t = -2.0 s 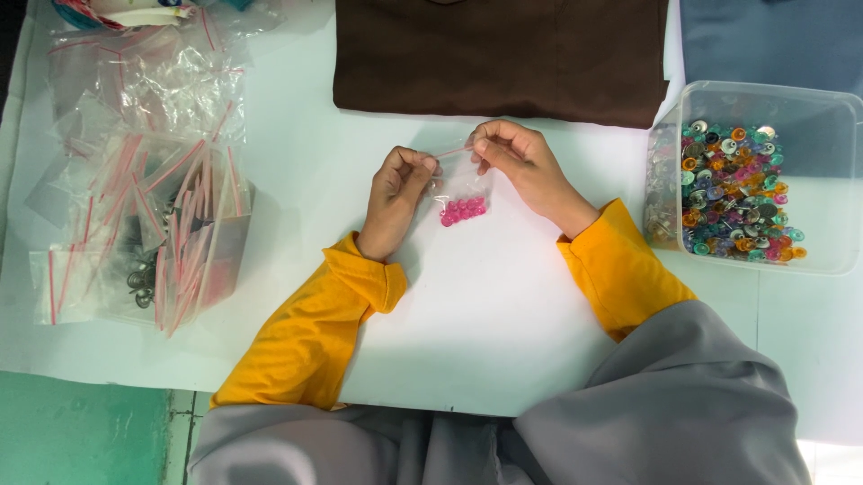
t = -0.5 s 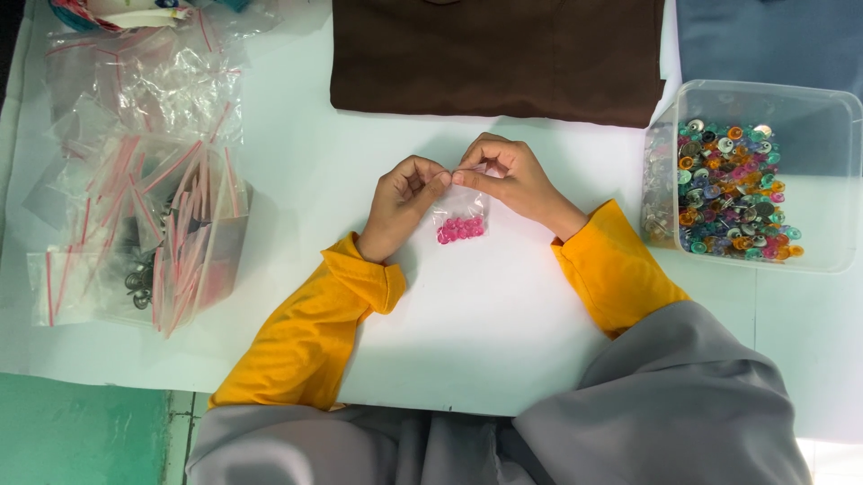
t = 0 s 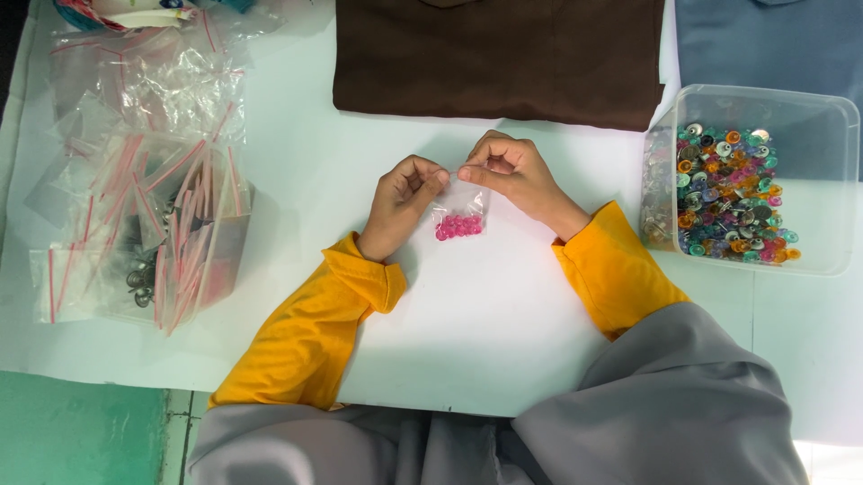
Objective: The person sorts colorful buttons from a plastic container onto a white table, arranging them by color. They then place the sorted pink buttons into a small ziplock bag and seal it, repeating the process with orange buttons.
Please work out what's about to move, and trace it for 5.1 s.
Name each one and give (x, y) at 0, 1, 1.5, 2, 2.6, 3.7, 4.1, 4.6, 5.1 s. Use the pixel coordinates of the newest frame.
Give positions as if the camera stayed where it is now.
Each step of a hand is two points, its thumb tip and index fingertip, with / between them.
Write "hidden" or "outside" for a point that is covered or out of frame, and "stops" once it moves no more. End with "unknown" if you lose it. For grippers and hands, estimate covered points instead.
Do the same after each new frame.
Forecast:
small ziplock bag of pink buttons: (458, 207) (430, 201) (207, 292) (118, 294) (167, 282) (156, 272) stops
left hand: (445, 175)/(445, 177) (416, 225)/(417, 210) (177, 324)/(173, 318) (97, 319)/(92, 307) (163, 303)/(156, 299) (285, 269)/(272, 252) (296, 246)/(288, 236) (419, 216)/(417, 196) (563, 244)/(576, 228)
right hand: (460, 177)/(466, 172) (426, 220)/(423, 216) (203, 302)/(177, 301) (129, 263)/(103, 289) (167, 259)/(157, 280) (274, 243)/(262, 232) (292, 241)/(278, 222) (420, 211)/(409, 187) (580, 255)/(581, 238)

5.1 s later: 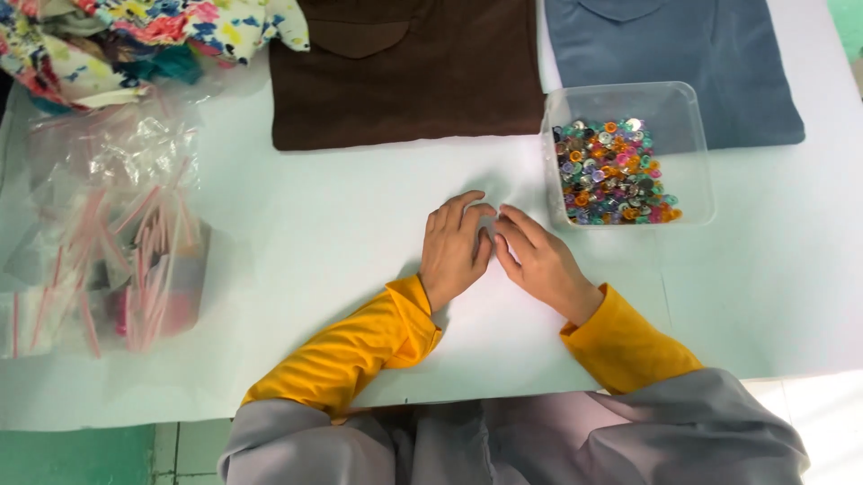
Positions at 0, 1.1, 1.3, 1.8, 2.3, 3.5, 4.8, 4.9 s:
left hand: (483, 233)/(490, 216) (584, 175)/(585, 166) (606, 153)/(601, 154) (614, 134)/(634, 117) (593, 186)/(601, 152) (589, 177)/(590, 179) (621, 176)/(609, 173) (627, 171)/(616, 164)
right hand: (495, 238)/(492, 223) (619, 184)/(610, 151) (630, 166)/(625, 145) (652, 148)/(637, 133) (615, 186)/(623, 148) (651, 148)/(636, 127) (646, 152)/(635, 146) (648, 153)/(647, 136)

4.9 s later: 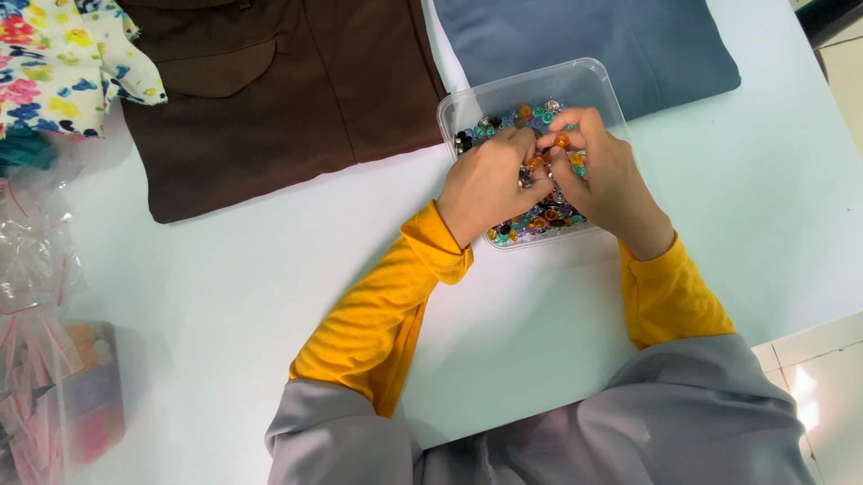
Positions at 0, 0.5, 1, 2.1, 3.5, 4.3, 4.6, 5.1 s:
orange button: (535, 163) (467, 188) (344, 221) (346, 215) stops
orange button: (562, 140) (465, 186) (386, 224) (376, 204) (383, 200) stops
left hand: (537, 176)/(524, 169) (474, 191)/(471, 187) (342, 231)/(342, 215) (347, 228)/(339, 210) (501, 153)/(502, 151) (518, 145)/(523, 122) (525, 178)/(519, 165) (525, 151)/(524, 146)
right hand: (556, 151)/(549, 134) (488, 270)/(483, 272) (382, 231)/(376, 223) (382, 214)/(370, 206) (539, 165)/(528, 159) (541, 145)/(539, 130) (544, 139)/(547, 129) (547, 133)/(547, 124)

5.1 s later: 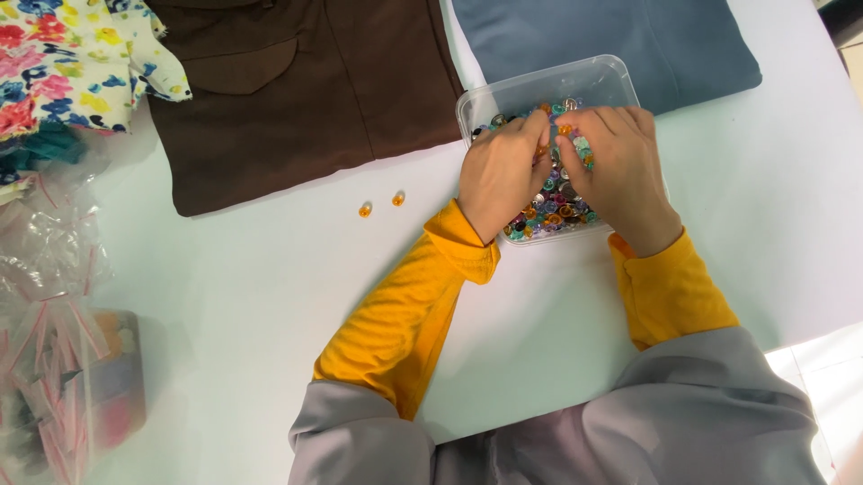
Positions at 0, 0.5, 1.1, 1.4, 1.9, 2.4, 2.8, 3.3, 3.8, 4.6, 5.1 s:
orange button: (543, 150) (416, 195) (288, 242) (284, 236) (282, 234) (280, 235) (282, 234) (281, 234) (283, 234) stops
orange button: (564, 131) (471, 165) (373, 203) (327, 220) stops
left hand: (539, 153)/(538, 147) (438, 190)/(427, 214) (294, 242)/(284, 241) (293, 236)/(283, 235) (287, 237)/(283, 230) (291, 239)/(285, 228) (290, 239)/(286, 228) (288, 238)/(286, 228) (289, 238)/(285, 227) (533, 217)/(534, 187) (495, 175)/(513, 169)
right hand: (561, 135)/(562, 126) (445, 303)/(444, 316) (311, 246)/(309, 246) (313, 227)/(309, 225) (317, 231)/(309, 226) (355, 222)/(345, 205) (357, 217)/(353, 208) (392, 208)/(383, 200) (389, 212)/(383, 193) (565, 170)/(549, 143) (559, 165)/(542, 156)

